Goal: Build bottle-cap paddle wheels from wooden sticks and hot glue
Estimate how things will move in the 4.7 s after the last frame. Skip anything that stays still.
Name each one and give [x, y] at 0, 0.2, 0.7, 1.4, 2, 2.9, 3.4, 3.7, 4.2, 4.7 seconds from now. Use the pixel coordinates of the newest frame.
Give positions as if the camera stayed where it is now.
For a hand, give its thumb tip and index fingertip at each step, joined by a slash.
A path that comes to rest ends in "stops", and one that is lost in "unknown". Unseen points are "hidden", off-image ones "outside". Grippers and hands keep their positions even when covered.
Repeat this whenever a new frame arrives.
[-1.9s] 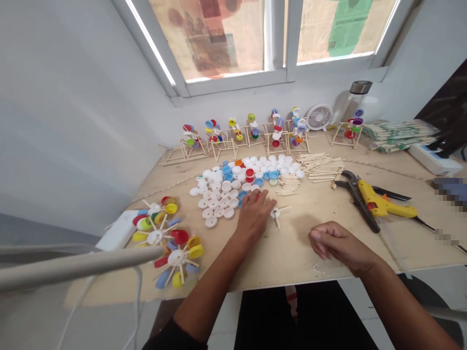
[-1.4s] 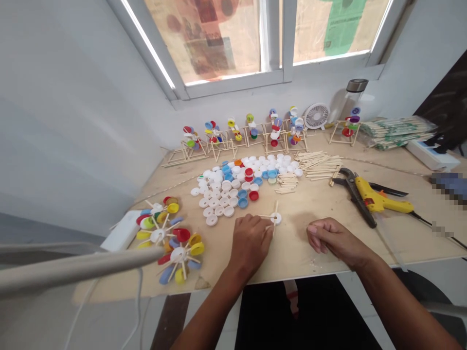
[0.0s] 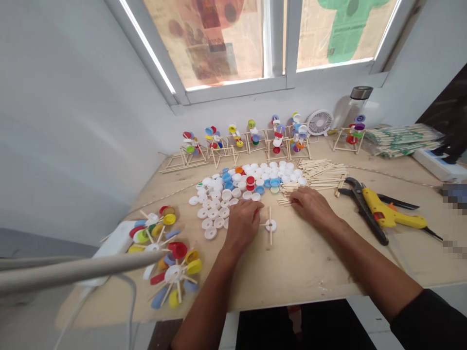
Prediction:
short wooden stick: [287, 201] [286, 201] [283, 205] [277, 223] stops
left hand: [255, 212]/[264, 211] [255, 213]/[263, 212] [260, 218]/[266, 220] [263, 220]/[267, 223] stops
right hand: [296, 202]/[293, 206] [294, 203]/[292, 207] [290, 211]/[291, 216] [282, 221]/[284, 226] stops

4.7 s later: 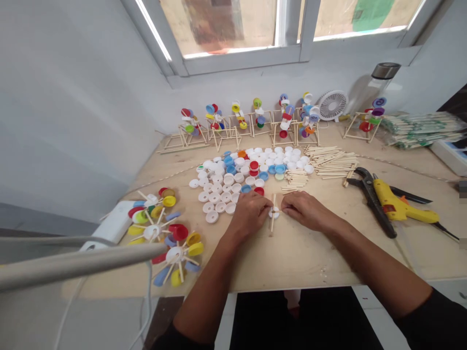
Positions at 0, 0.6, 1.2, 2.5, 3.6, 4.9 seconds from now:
yellow hot glue gun: [394, 205] [394, 205] [394, 205] [394, 205] [391, 202] [315, 232]
short wooden stick: [280, 211] [280, 211] [280, 211] [290, 196] [280, 196] [282, 198]
right hand: [285, 209]/[286, 214] [285, 209]/[286, 213] [285, 209]/[286, 214] [301, 196]/[303, 201] [401, 215]/[392, 200] [312, 231]/[314, 234]

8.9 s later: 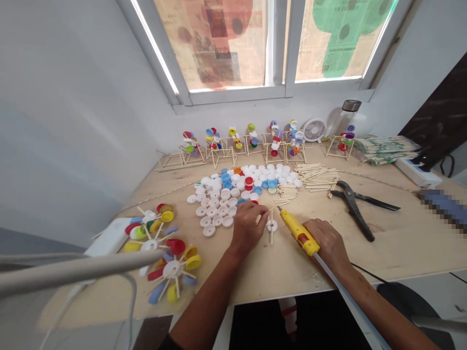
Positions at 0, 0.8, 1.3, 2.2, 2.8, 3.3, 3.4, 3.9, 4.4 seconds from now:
yellow hot glue gun: [301, 235] [300, 235] [302, 233] [378, 213] [372, 209] [375, 213] [370, 211] stops
short wooden stick: [272, 208] [271, 209] [273, 208] [272, 206] [271, 205] [264, 202] [273, 212] [294, 238] [286, 221]
left hand: [266, 212]/[269, 215] [266, 212]/[268, 216] [266, 212]/[268, 216] [265, 212]/[267, 215] [264, 211]/[266, 214] [264, 209]/[263, 210] [271, 219]/[270, 219] [295, 250]/[295, 250] [262, 230]/[268, 226]
right hand: [302, 232]/[303, 237] [302, 232]/[303, 237] [303, 232]/[305, 236] [369, 217]/[373, 210] [374, 213]/[374, 211] [381, 220]/[379, 205] [367, 226]/[364, 214] [293, 247]/[290, 245] [287, 224]/[292, 231]

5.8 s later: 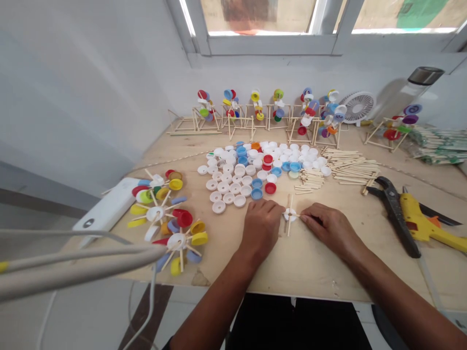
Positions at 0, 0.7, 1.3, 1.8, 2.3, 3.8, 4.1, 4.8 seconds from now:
short wooden stick: [297, 216] [297, 216] [297, 215] [301, 214] [305, 214] [304, 224] [304, 222] [299, 214]
left hand: [279, 214]/[285, 214] [280, 214]/[286, 215] [279, 214]/[285, 215] [284, 220]/[291, 212] [302, 245]/[298, 215] [280, 233]/[287, 222] [266, 218]/[272, 209] [272, 212]/[274, 217]
right hand: [303, 217]/[300, 221] [303, 218]/[300, 222] [303, 217]/[300, 222] [313, 215]/[306, 212] [320, 211]/[312, 207] [329, 206]/[319, 201] [328, 206]/[318, 202] [325, 207]/[316, 204]

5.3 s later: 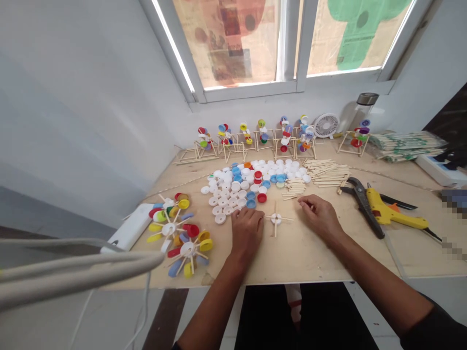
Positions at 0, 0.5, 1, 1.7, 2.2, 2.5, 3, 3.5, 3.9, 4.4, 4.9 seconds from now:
short wooden stick: hidden [288, 197] [288, 197] [290, 214] [284, 218] [284, 218] [284, 219] [284, 219] [285, 219] [287, 220] [288, 216]
left hand: [261, 218]/[265, 220] [261, 218]/[265, 219] [263, 219]/[266, 221] [270, 222]/[271, 225] [273, 224]/[278, 219] [273, 226]/[279, 219] [274, 226]/[280, 220] [274, 227]/[281, 222] [275, 227]/[281, 223] [275, 227]/[281, 223] [269, 221]/[275, 218]
right hand: [303, 204]/[298, 203] [294, 198]/[290, 200] [293, 198]/[293, 201] [297, 214]/[297, 218] [290, 219]/[289, 223] [289, 219]/[288, 223] [288, 219]/[286, 222] [289, 219]/[287, 223] [291, 217]/[288, 219] [293, 221]/[292, 223] [296, 218]/[294, 221]

